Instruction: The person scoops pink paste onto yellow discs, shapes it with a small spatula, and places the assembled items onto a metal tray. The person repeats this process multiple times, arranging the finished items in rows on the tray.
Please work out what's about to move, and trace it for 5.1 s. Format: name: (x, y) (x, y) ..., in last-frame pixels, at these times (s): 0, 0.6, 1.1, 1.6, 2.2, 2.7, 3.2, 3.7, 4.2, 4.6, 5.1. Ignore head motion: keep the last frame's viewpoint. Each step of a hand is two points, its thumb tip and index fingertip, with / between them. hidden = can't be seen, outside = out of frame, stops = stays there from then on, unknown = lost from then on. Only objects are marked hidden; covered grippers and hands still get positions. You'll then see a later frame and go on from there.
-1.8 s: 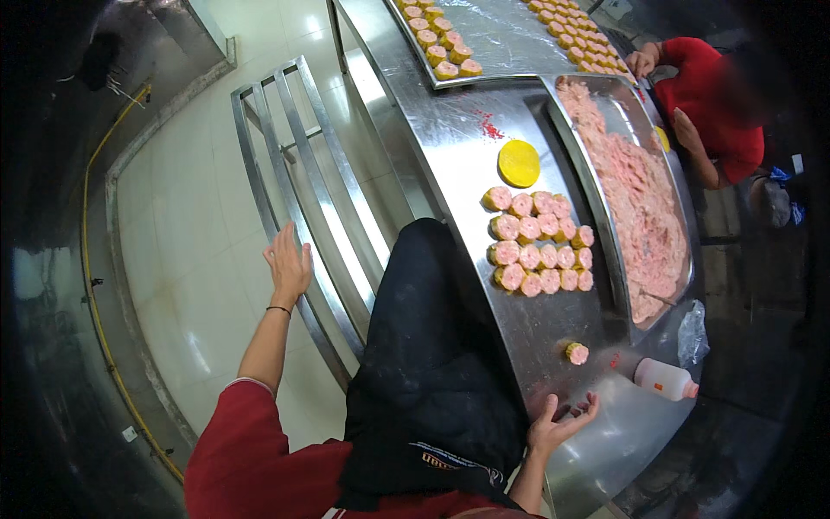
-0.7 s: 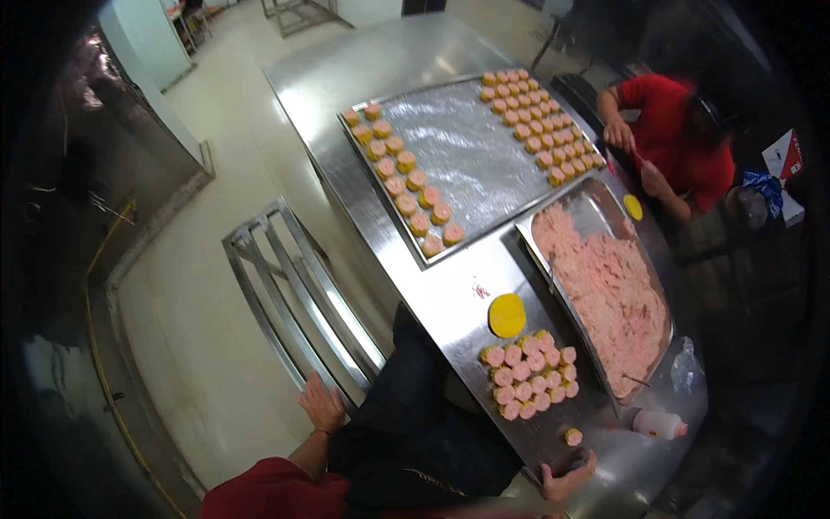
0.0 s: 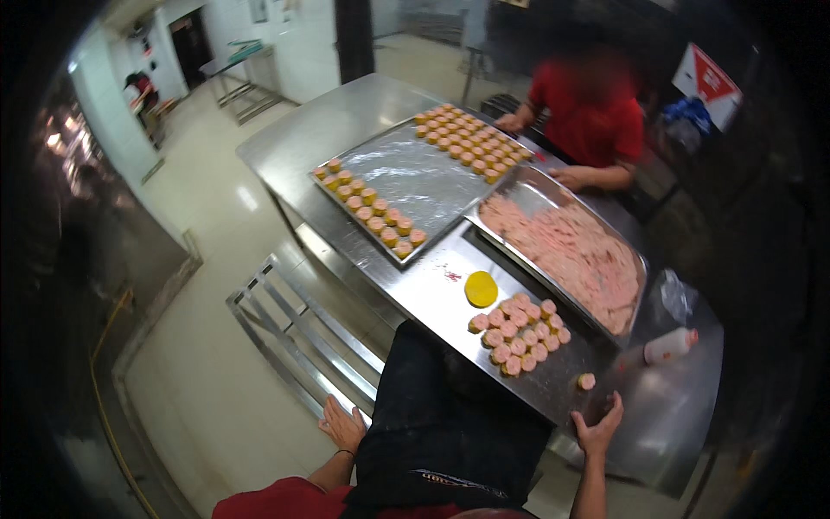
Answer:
left hand: (356, 411)/(329, 396) (332, 374)/(307, 377) (343, 376)/(313, 374) (343, 376)/(309, 372) (342, 383)/(323, 360) stops
right hand: (574, 416)/(616, 394) (577, 412)/(619, 392) (584, 399)/(619, 390) (585, 396)/(604, 395) (589, 400)/(595, 404) (588, 400)/(594, 404) (593, 403)/(595, 404) (596, 403)/(596, 405) (602, 402)/(603, 399) stops

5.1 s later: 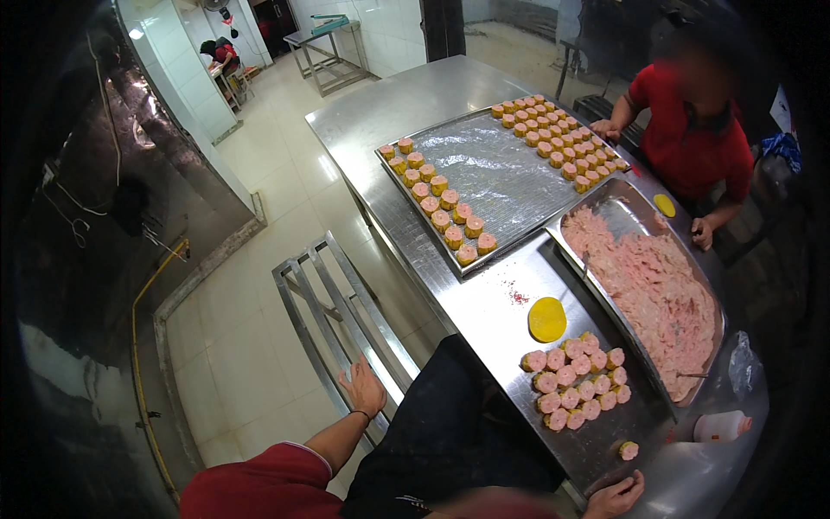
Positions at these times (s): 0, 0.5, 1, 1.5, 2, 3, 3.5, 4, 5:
yellow-wrapped pink dumpling: (626, 450) (626, 450) (626, 450) (626, 450) (626, 450) (596, 359) (514, 225) (516, 232) (506, 231)
right hand: (635, 476)/(637, 470) (625, 477)/(641, 472) (629, 480)/(635, 474) (627, 478)/(634, 474) (611, 469)/(646, 465) (600, 364)/(607, 346) (518, 231)/(514, 220) (519, 236)/(518, 230) (619, 409)/(635, 374)

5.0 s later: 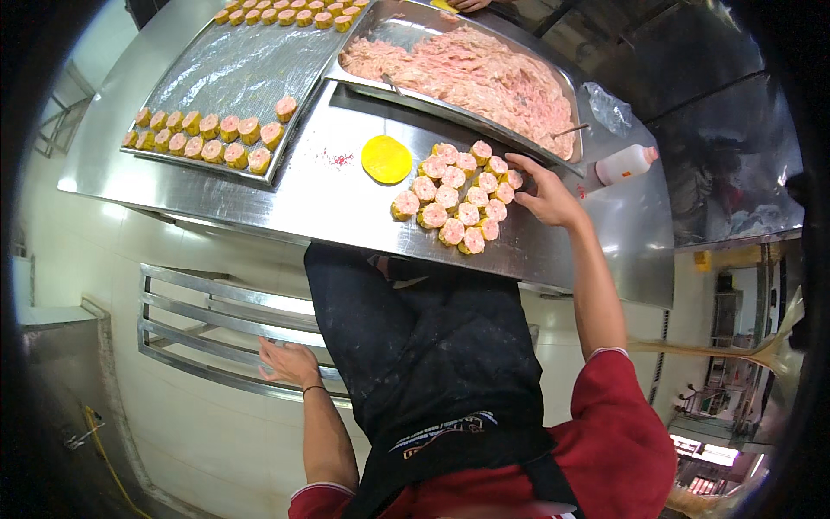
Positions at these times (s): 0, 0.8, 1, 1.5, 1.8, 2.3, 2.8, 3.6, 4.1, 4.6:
yellow-wrapped pink dumpling: (514, 179) (459, 128) (338, 109) (278, 103) (277, 103) (263, 106) stops
yellow-wrapped pink dumpling: (503, 193) (503, 193) (503, 193) (503, 193) (503, 193) (503, 193) (503, 193) (520, 200) (521, 200) (545, 168)
right hand: (519, 196)/(510, 158) (470, 150)/(458, 126) (332, 116)/(324, 108) (282, 104)/(274, 102) (282, 108)/(273, 105) (303, 112)/(288, 81) (528, 202)/(522, 179) (521, 215)/(522, 190) (510, 213)/(527, 189) (536, 175)/(546, 159)

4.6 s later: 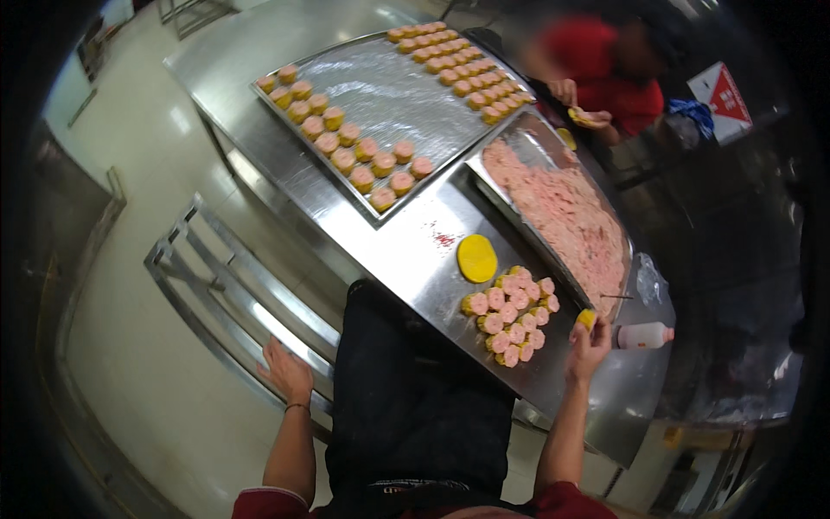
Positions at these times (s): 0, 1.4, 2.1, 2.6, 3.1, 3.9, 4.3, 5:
yellow-wrapped pink dumpling: (586, 319) (384, 134) stops
yellow-wrapped pink dumpling: (550, 302) hidden (542, 300) (551, 312) (551, 319) (554, 319) (555, 321) (528, 239)
left hand: (290, 360)/(273, 337) (287, 358)/(269, 335) (281, 354)/(263, 331) (280, 351)/(262, 330) (285, 356)/(267, 333) (285, 354)/(267, 333) (286, 354)/(268, 333) (302, 317)/(269, 312)
right hand: (575, 322)/(588, 311) (431, 144)/(426, 116) (537, 313)/(548, 295) (545, 316)/(556, 307) (549, 326)/(551, 311) (552, 325)/(558, 310) (552, 324)/(559, 313) (524, 246)/(524, 232)

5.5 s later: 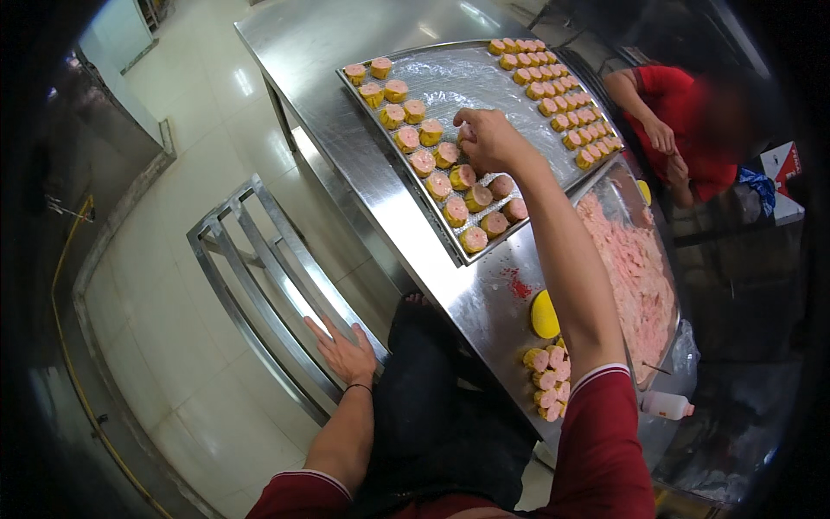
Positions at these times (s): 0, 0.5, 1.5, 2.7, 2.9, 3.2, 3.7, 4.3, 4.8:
yellow-wrapped pink dumpling: (565, 407) (565, 407) (565, 407) (607, 316) (539, 147) (492, 126) (448, 117) stops
left hand: (354, 327)/(319, 314) (354, 327)/(322, 317) (343, 312)/(312, 306) (350, 323)/(327, 317) (352, 326)/(330, 320) (354, 330)/(331, 324) (354, 332)/(332, 327) stops
right hand: (468, 137)/(460, 127) (464, 147)/(458, 135) (544, 426)/(580, 385) (593, 329)/(602, 306) (533, 165)/(539, 151) (491, 136)/(500, 130) (456, 123)/(446, 111) (453, 124)/(446, 116) (454, 130)/(443, 120)

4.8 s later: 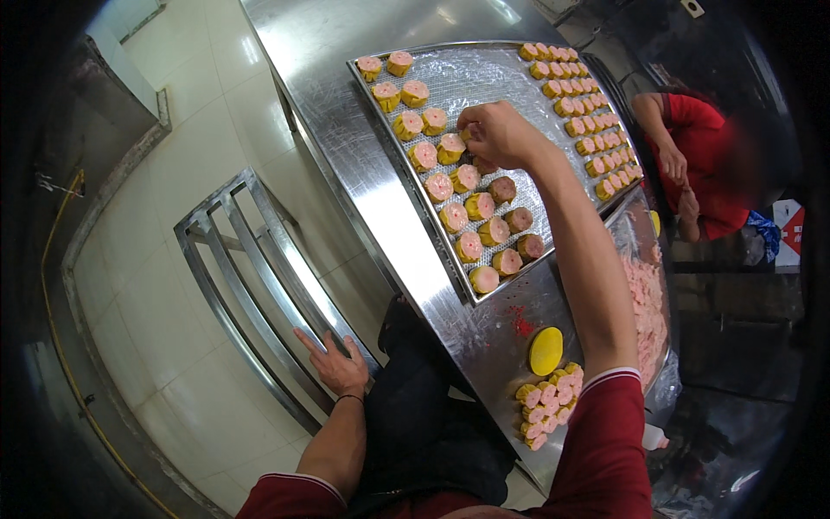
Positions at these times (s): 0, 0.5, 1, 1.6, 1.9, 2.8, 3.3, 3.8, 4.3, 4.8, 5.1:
yellow-wrapped pink dumpling: (529, 160) (529, 160) (507, 118) (454, 109) (458, 111) (489, 137) stops
yellow-wrapped pink dumpling: (562, 413) (562, 413) (562, 413) (562, 413) (562, 413) (562, 413) (562, 413) (564, 424) (566, 418) (589, 417) (574, 418)
left hand: (345, 338)/(326, 334) (346, 337)/(329, 335) (346, 338)/(331, 336) (347, 338)/(330, 337) (347, 337)/(332, 337) (336, 320)/(316, 322) stops
right hand: (474, 143)/(462, 129) (533, 133)/(526, 107) (503, 126)/(504, 109) (459, 118)/(451, 103) (462, 113)/(453, 88) (558, 423)/(584, 397) (540, 417)/(562, 399) (545, 421)/(561, 405) (549, 414)/(560, 400) (568, 409)/(592, 394) (558, 410)/(585, 390)

